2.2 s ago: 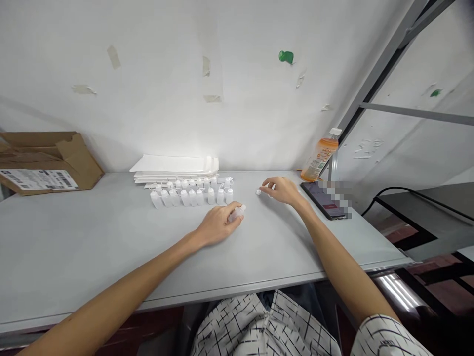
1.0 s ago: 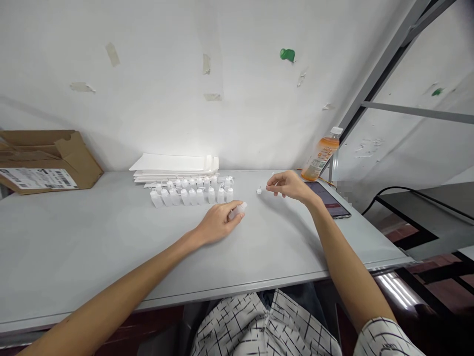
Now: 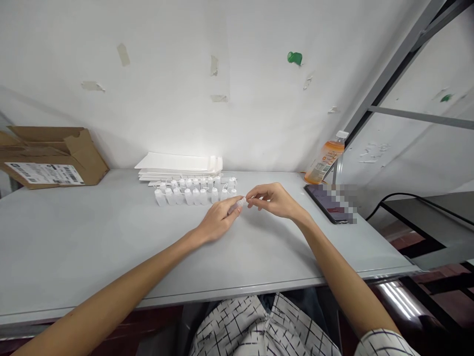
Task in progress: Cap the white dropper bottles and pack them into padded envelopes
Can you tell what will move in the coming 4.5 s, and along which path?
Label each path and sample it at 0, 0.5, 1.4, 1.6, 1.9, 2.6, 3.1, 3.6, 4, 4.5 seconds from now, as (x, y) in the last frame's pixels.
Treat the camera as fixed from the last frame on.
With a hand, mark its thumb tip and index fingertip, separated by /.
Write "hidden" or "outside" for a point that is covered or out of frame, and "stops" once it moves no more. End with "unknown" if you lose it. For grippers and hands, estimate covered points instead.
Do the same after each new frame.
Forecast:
white dropper bottle: (236, 207) (235, 207) (236, 208) (235, 208) (235, 204) (237, 199) (236, 197) (237, 198) (237, 199) (236, 195)
left hand: (242, 206)/(244, 197) (238, 208)/(242, 205) (239, 212)/(243, 194) (239, 209)/(244, 199) (235, 204)/(241, 189) (235, 202)/(242, 197) (240, 196)/(244, 197) (237, 199)/(246, 194) (230, 201)/(245, 198) (240, 198)/(243, 193)
right hand: (251, 200)/(246, 204) (244, 205)/(241, 203) (243, 209)/(234, 204) (242, 207)/(234, 206) (241, 203)/(234, 202) (244, 199)/(243, 197) (245, 195)/(242, 191) (246, 197)/(241, 196) (247, 198)/(244, 197) (245, 196)/(239, 192)

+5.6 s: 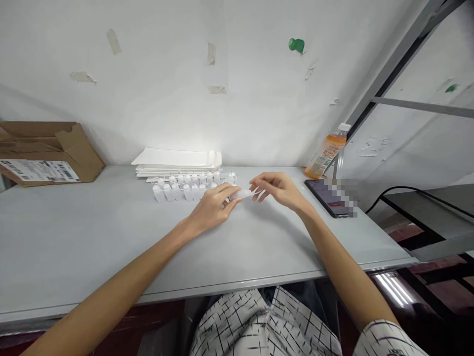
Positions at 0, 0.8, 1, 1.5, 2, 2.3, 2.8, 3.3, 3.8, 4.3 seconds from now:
small white bottle cap: hidden (264, 177) (249, 185) (243, 192) (242, 191) (242, 193) stops
left hand: (239, 199)/(243, 193) (238, 194)/(241, 194) (242, 195)/(240, 199) (240, 196)/(240, 194) (239, 196)/(243, 192) (243, 197)/(241, 198) (246, 206)/(238, 205) (238, 201)/(229, 207) stops
right hand: (255, 181)/(252, 187) (263, 179)/(262, 179) (251, 187)/(247, 185) (244, 196)/(240, 192) (244, 191)/(240, 194) (244, 195)/(238, 193) (242, 203)/(237, 198) (242, 195)/(241, 201) (240, 192)/(251, 206) (241, 201)/(238, 198)

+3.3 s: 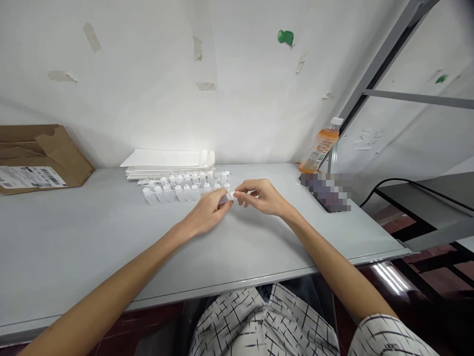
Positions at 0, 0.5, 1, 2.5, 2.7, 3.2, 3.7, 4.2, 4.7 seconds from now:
left hand: (231, 201)/(223, 207) (235, 205)/(226, 208) (233, 201)/(226, 209) (229, 193)/(238, 190) (230, 195)/(238, 197) (229, 194)/(238, 190) (229, 194)/(239, 190) (232, 194)/(241, 195) (233, 192)/(236, 200)
right hand: (234, 195)/(234, 200) (232, 191)/(245, 206) (233, 201)/(230, 197) (234, 191)/(237, 202) (233, 188)/(244, 205) (234, 189)/(238, 201) (233, 193)/(235, 200) (236, 188)/(237, 195) (235, 186)/(242, 198)

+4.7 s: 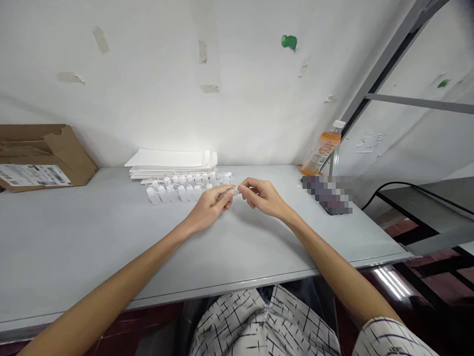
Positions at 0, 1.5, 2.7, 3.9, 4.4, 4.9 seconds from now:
white dropper bottle: (233, 192) (227, 192) (232, 197) (246, 189) (245, 193) (245, 194)
small white bottle cap: (238, 190) (233, 188) (236, 195) (255, 186) (255, 192) (253, 194)
left hand: (236, 192)/(239, 200) (233, 193)/(237, 189) (235, 197)/(237, 200) (167, 162)/(176, 150) (169, 169)/(173, 160) (164, 146)/(169, 147)
right hand: (238, 186)/(245, 198) (245, 185)/(241, 186) (239, 193)/(236, 193) (260, 185)/(260, 190) (263, 189)/(263, 194) (257, 185)/(259, 189)

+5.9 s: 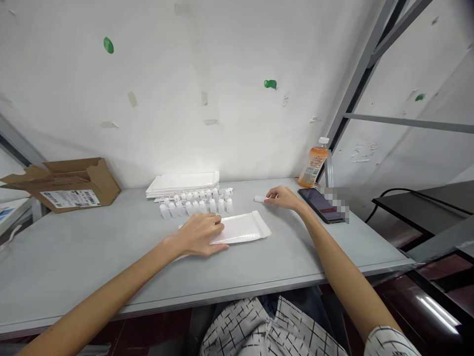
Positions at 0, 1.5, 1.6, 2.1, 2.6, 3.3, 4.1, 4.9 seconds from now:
white dropper bottle: (260, 199) (261, 219) (263, 218) hidden hidden hidden hidden hidden
small white bottle cap: (266, 200) (265, 217) (265, 216) hidden hidden hidden hidden hidden
white padded envelope: (224, 230) (221, 232) (220, 232) (218, 232) (215, 234) (212, 232) (211, 232) (207, 234)
white dropper bottle: (230, 205) (230, 205) (230, 205) (230, 205) (230, 205) (227, 205) (251, 219) hidden
left hand: (226, 243)/(214, 237) (245, 239)/(247, 224) (244, 237)/(246, 226) (242, 234)/(243, 222) (240, 234)/(238, 226) (238, 237)/(235, 228) (237, 235)/(235, 228) (237, 241)/(242, 223)
right hand: (266, 201)/(267, 202) (266, 221)/(266, 220) (267, 220)/(267, 219) (258, 220)/(252, 222) (250, 221)/(247, 220) (231, 198)/(229, 201) (256, 219)/(255, 221) (245, 233)/(246, 235)

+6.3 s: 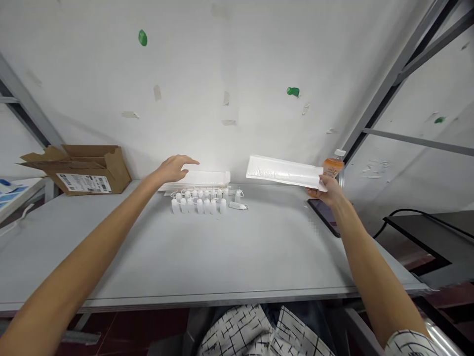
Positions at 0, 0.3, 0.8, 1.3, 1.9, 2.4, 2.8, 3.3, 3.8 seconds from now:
white padded envelope: (286, 172) (268, 185) (264, 185) stops
white dropper bottle: (238, 206) (238, 206) (238, 206) (238, 206) (238, 206) (238, 206) (238, 206) (237, 206) (253, 207)
white dropper bottle: (238, 196) (238, 196) (238, 196) (253, 188) (267, 206) (276, 218) hidden hidden hidden
white padded envelope: (197, 178) (196, 177) (197, 151) (231, 215) (236, 233) (234, 230) (228, 231) (223, 231) (224, 231)
left hand: (190, 171)/(199, 164) (189, 183)/(192, 178) (177, 151)/(182, 152) (203, 224)/(216, 223) (252, 249)/(249, 229) (248, 236)/(250, 223) (243, 240)/(244, 225) (238, 242)/(240, 227) (238, 242)/(239, 227)
right hand: (312, 176)/(309, 176) (290, 181)/(290, 183) (250, 186)/(251, 184) (260, 183)/(257, 186) (276, 198)/(274, 200) (280, 213)/(278, 216) (261, 230)/(255, 230) (247, 208)/(249, 207) (261, 203)/(263, 206)

